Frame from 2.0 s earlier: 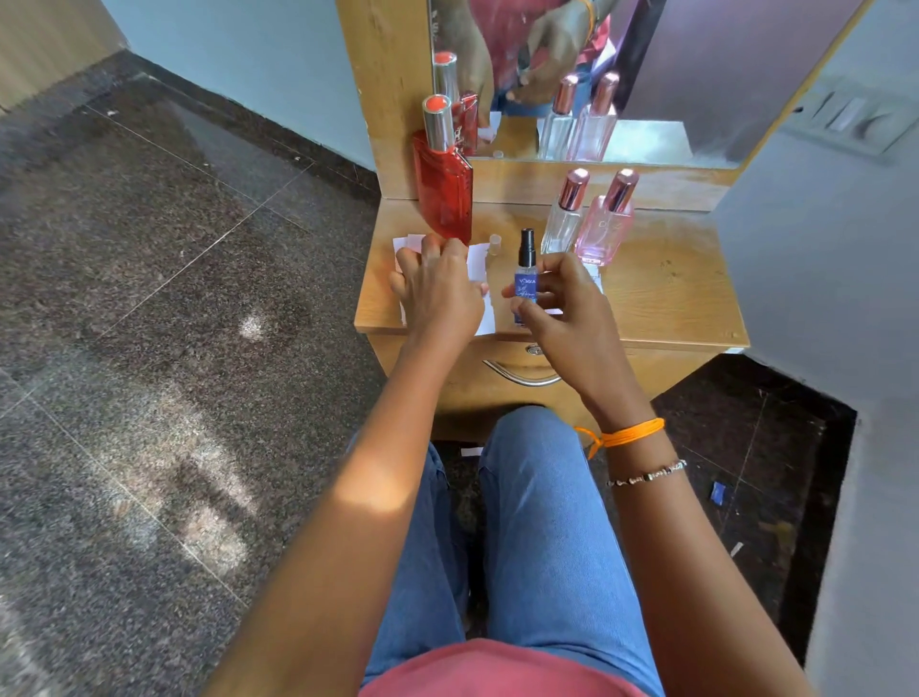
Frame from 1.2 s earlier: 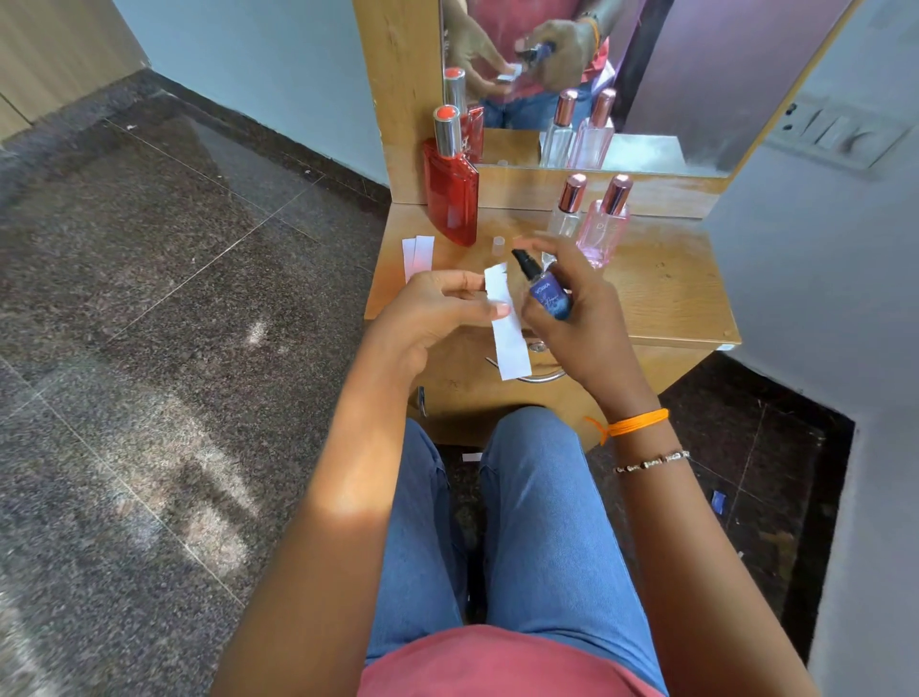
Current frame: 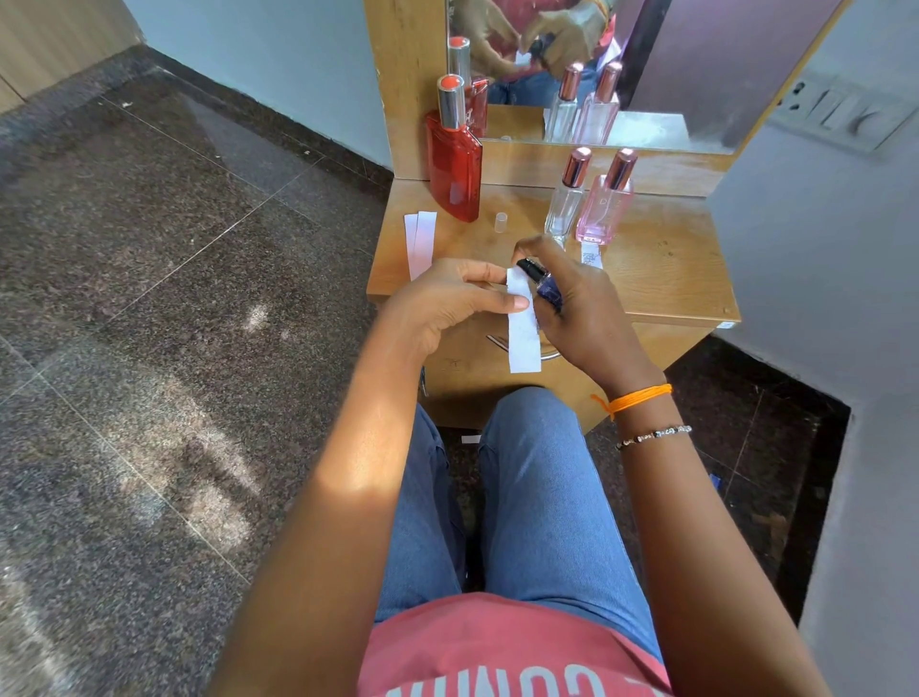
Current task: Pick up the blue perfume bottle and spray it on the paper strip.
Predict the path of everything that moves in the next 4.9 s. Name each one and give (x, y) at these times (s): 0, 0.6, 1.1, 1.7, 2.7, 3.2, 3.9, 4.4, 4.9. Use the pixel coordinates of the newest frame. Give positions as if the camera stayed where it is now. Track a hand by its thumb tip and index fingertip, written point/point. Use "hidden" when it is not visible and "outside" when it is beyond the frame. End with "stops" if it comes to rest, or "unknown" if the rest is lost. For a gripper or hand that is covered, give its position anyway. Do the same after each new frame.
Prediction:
small blue perfume bottle: (547, 289) (596, 286) (681, 237) (672, 243) (576, 288) (622, 278) (664, 211) (648, 212) (645, 214)
small clear plastic cap: (500, 220) (500, 220) (500, 220) (500, 220) (558, 244) (618, 249) (690, 175) (664, 179) (661, 180)
white paper strip: (523, 320) (548, 313) (639, 263) (634, 267) stops
left hand: (527, 303)/(523, 281) (554, 298)/(543, 277) (597, 303)/(588, 291) (513, 231)/(512, 198) (557, 237)/(562, 245) (575, 247)/(578, 249) (629, 303)/(639, 267) stops
right hand: (534, 293)/(520, 254) (556, 289)/(582, 260) (648, 244)/(681, 223) (638, 248)/(671, 225) (546, 287)/(573, 234) (598, 278)/(613, 239) (647, 226)/(678, 183) (636, 225)/(658, 179) (635, 230)/(657, 180)

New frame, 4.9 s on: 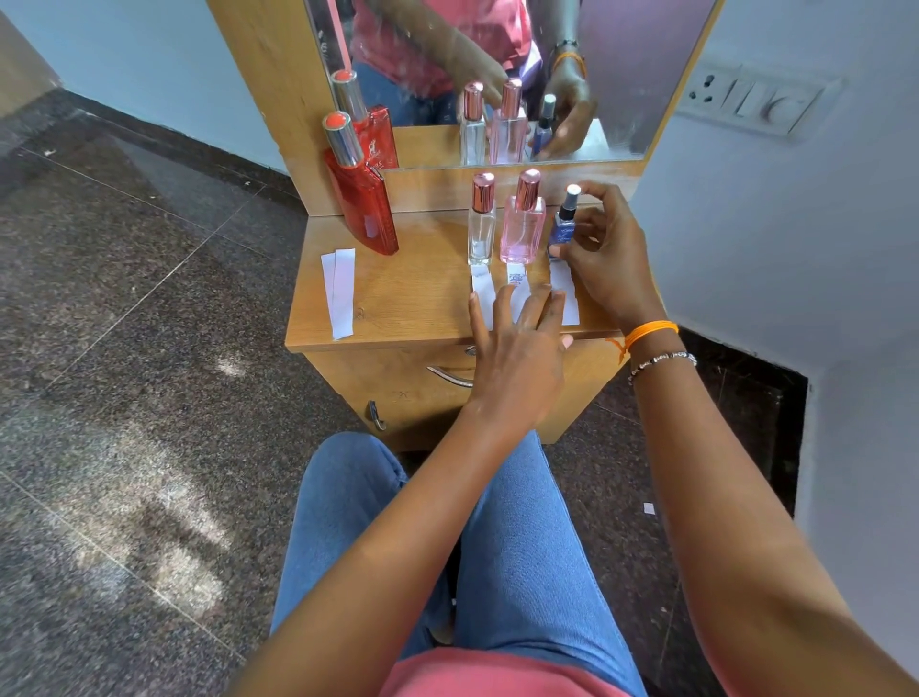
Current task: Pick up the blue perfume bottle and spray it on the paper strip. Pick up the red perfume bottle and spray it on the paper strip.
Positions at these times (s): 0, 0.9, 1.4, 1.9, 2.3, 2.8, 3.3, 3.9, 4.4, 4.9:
large red perfume bottle: (363, 204) (363, 204) (363, 204) (363, 204) (363, 204) (363, 204) (363, 204) (363, 204) (445, 240) (435, 299)
silver cap with red top: (342, 138) (342, 138) (342, 138) (342, 138) (342, 138) (342, 138) (342, 138) (342, 138) (456, 181) (443, 212)
white paper strip: hidden (339, 294) (347, 283) (375, 293) (363, 296) (359, 283) (372, 286) (364, 291) (415, 292) (407, 292)
white paper strip: hidden hidden hidden hidden (319, 305) (314, 295) (301, 278) (303, 289) stops
left hand: (559, 331)/(557, 282) (327, 321)/(326, 283) (321, 320)/(325, 280) (369, 281)/(375, 284) (362, 280)/(360, 299) (351, 269)/(350, 290) (336, 273)/(314, 264) (356, 280)/(366, 284) (408, 279)/(401, 265) (444, 273)/(439, 251)
right hand: (556, 246)/(571, 194) (347, 295)/(345, 258) (353, 291)/(375, 226) (377, 302)/(419, 230) (368, 205)/(393, 172) (368, 284)/(382, 259) (382, 287)/(393, 263) (360, 217)/(383, 176) (453, 258)/(471, 205) (443, 303)/(447, 256)

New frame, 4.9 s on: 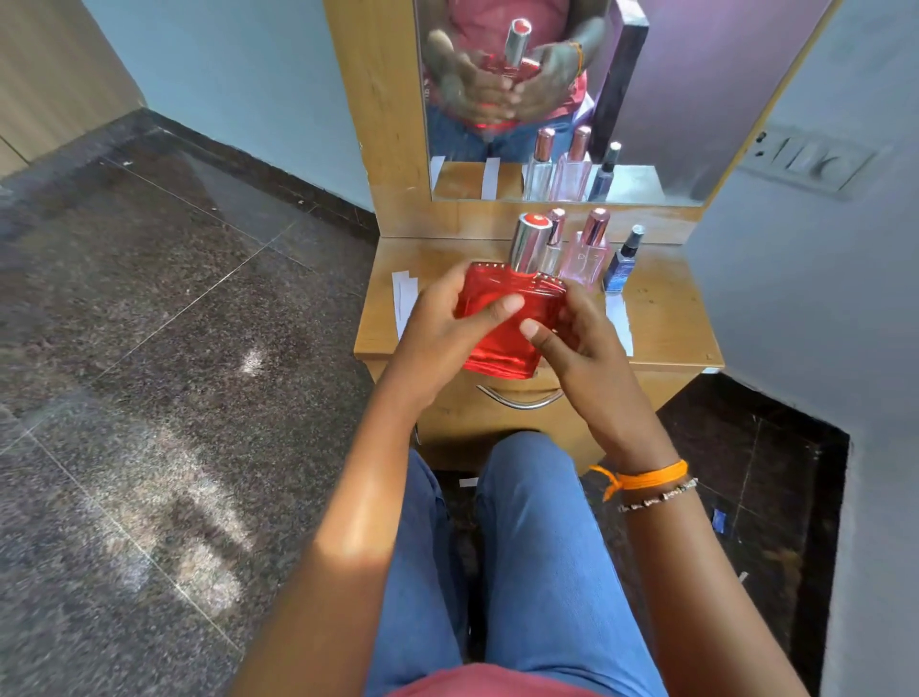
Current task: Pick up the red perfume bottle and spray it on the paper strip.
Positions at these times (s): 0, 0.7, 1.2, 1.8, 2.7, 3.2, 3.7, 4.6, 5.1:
large red perfume bottle: (508, 319) (501, 410) (449, 383) (454, 343) (576, 358) (574, 364) (561, 390) (584, 356) (589, 353)
silver cap with red top: (530, 241) (552, 319) (476, 286) (467, 293) (457, 301) stops
white paper strip: (479, 312) (481, 309) hidden hidden (501, 325) (509, 333) (503, 350) (511, 340) (517, 344)
left hand: (523, 296)/(517, 276) (533, 386)/(541, 366) (463, 362)/(477, 341) (457, 321)/(466, 301) (495, 339)/(487, 332) (483, 349)/(505, 316) (493, 335)/(496, 343) (523, 306)/(525, 289) (528, 307)/(529, 293)
right hand: (517, 323)/(521, 281) (563, 211)/(566, 250) (472, 298)/(470, 257) (514, 279)/(504, 264) (571, 344)/(605, 302) (566, 350)/(600, 300) (561, 366)/(577, 300) (554, 352)/(563, 276) (559, 346)/(568, 276)

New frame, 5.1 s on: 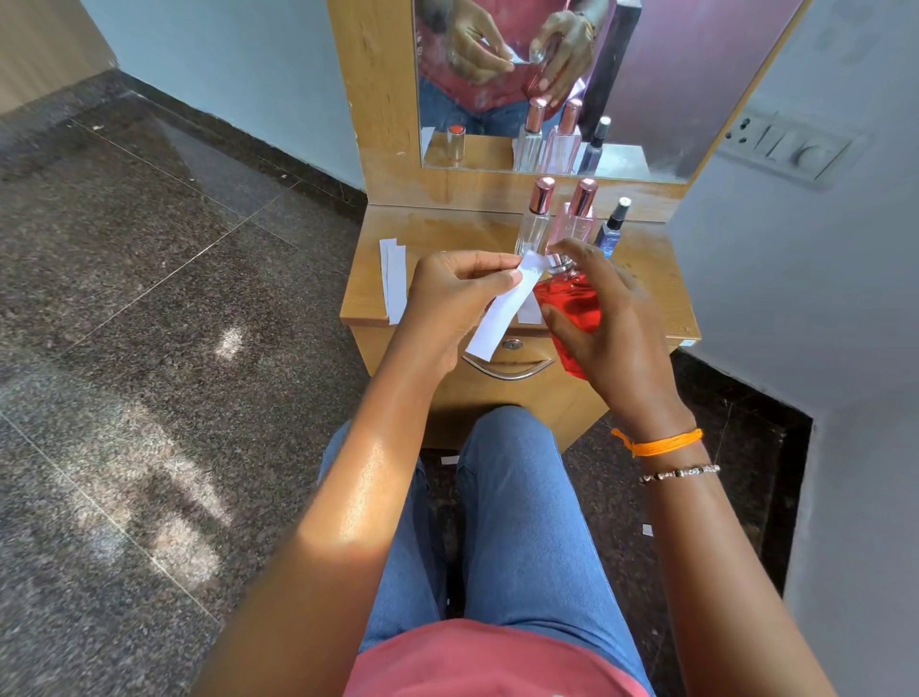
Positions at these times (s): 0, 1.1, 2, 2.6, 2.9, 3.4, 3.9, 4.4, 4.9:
large red perfume bottle: (574, 316) (505, 253) (503, 255) (503, 255) (503, 255) (500, 254) (507, 261) (500, 255) (495, 260)
silver cap with red top: (445, 268) (445, 268) (445, 268) (445, 268) (445, 268) (443, 266) (504, 191) (504, 189) (504, 198)
white paper strip: (504, 308) (464, 306) (602, 313) (635, 290) stops
left hand: (516, 271)/(517, 257) (465, 277)/(462, 259) (568, 309)/(571, 287) (597, 327)/(612, 318) (581, 326)/(596, 321) (450, 276)/(445, 262) (523, 200)/(513, 190) (527, 259)/(512, 201) (531, 272)/(501, 203)
right hand: (545, 311)/(556, 240) (500, 257)/(524, 198) (605, 305)/(636, 300) (639, 281)/(643, 278) (647, 268)/(644, 268) (487, 286)/(522, 245) (487, 276)/(516, 244) (508, 206)/(490, 161) (504, 191)/(503, 181)

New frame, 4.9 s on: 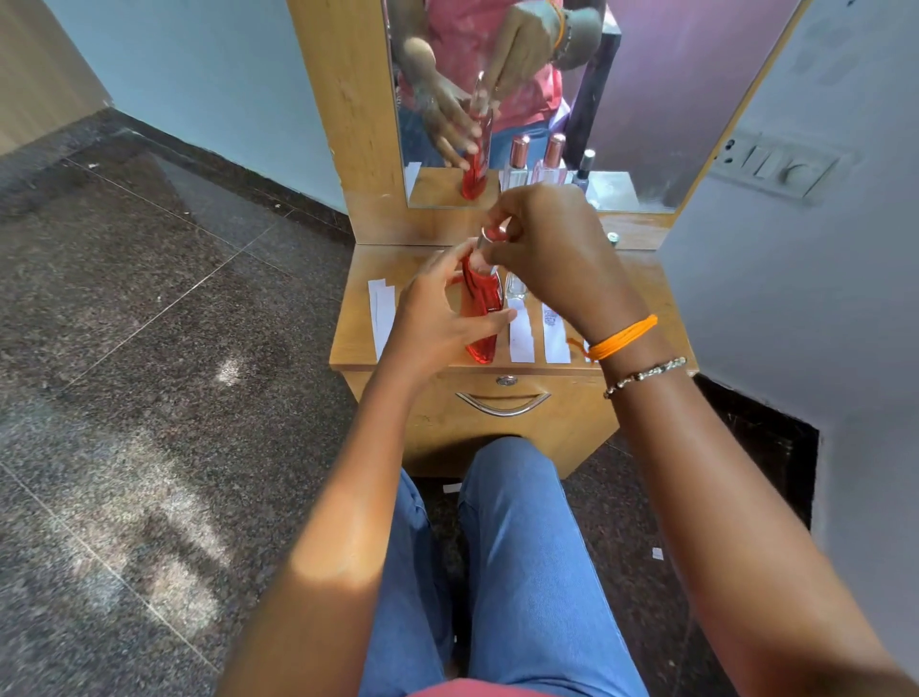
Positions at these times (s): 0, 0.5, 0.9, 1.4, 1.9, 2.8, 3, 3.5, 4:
large red perfume bottle: (482, 305) (477, 307) (484, 308) (478, 304) (478, 305) (520, 326) (631, 324) (665, 259) (639, 251)
silver cap with red top: (490, 241) (489, 243) (488, 245) (488, 247) (497, 251) (517, 259) (668, 259) (713, 205) (664, 198)
left hand: (520, 315)/(487, 244) (510, 316)/(490, 267) (513, 314)/(497, 264) (520, 313)/(501, 260) (513, 313)/(499, 264) (562, 335)/(535, 274) (614, 314)/(591, 253) (619, 385)/(633, 342) (619, 388)/(630, 349)
right hand: (488, 236)/(487, 225) (482, 226)/(475, 237) (479, 226)/(467, 227) (492, 233)/(477, 215) (463, 243)/(486, 225) (504, 353)/(531, 297) (604, 336)/(631, 316) (646, 267)/(662, 263) (622, 258)/(638, 244)

